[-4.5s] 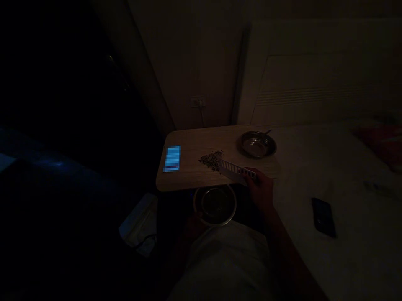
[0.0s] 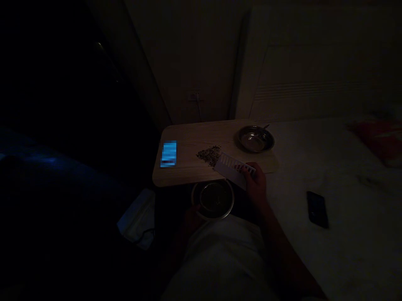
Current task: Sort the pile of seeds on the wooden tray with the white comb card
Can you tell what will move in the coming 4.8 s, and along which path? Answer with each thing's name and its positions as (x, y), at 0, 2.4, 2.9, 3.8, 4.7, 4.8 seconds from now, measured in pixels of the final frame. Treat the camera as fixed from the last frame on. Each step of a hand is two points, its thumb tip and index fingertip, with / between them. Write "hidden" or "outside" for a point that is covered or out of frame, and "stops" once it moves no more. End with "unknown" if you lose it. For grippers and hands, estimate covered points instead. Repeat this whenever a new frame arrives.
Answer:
white slotted comb card: (234, 171) (235, 173) (237, 173) (248, 165) (239, 171) (238, 171)
left hand: (201, 209)/(200, 204) (201, 206)/(201, 201) (201, 207)/(198, 204) (201, 211)/(197, 205) (197, 196)/(203, 194) (197, 197)/(203, 195)
right hand: (244, 167)/(244, 169) (245, 169)/(246, 170) (249, 169)/(249, 170) (254, 167)/(260, 166) (244, 171)/(249, 170) (242, 171)/(246, 171)

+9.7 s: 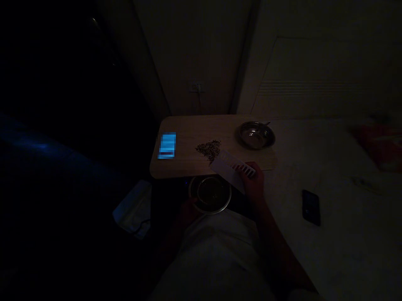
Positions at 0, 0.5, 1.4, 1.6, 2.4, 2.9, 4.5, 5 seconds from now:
white slotted comb card: (232, 171) (231, 171) (242, 169) (239, 169) (235, 174) (240, 169) (238, 167) (236, 167)
right hand: (239, 169)/(243, 170) (238, 169)/(242, 171) (248, 167)/(253, 167) (246, 168)/(250, 169) (243, 169)/(247, 171) (247, 167)/(251, 168) (245, 165)/(249, 167) (242, 166)/(246, 168)

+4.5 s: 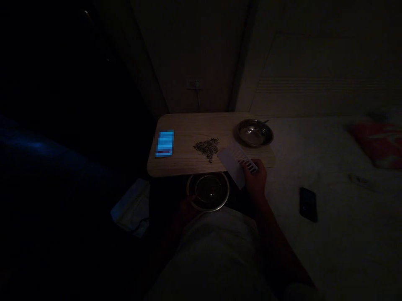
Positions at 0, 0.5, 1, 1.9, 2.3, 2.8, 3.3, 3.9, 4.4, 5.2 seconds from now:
white slotted comb card: (237, 165) (235, 165) (230, 167) (229, 168) (227, 168) (229, 167) (225, 169) stops
right hand: (244, 163)/(247, 165) (241, 164)/(244, 165) (237, 166)/(241, 167) (236, 167)/(239, 167) (235, 167)/(239, 168) (236, 167)/(240, 168) (233, 168)/(237, 169) stops

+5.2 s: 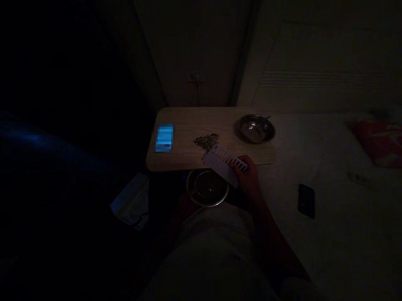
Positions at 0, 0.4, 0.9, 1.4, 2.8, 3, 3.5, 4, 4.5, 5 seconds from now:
white slotted comb card: (224, 164) (224, 164) (228, 163) (235, 161) (234, 162) (232, 163) (230, 162) (231, 162) (230, 164) (236, 162)
right hand: (231, 164)/(236, 165) (231, 164)/(235, 165) (235, 163)/(239, 164) (243, 160)/(248, 161) (241, 161)/(246, 163) (240, 162)/(244, 164) (237, 162)/(241, 163) (239, 161)/(242, 162) (236, 163)/(240, 163) (242, 160)/(246, 161)

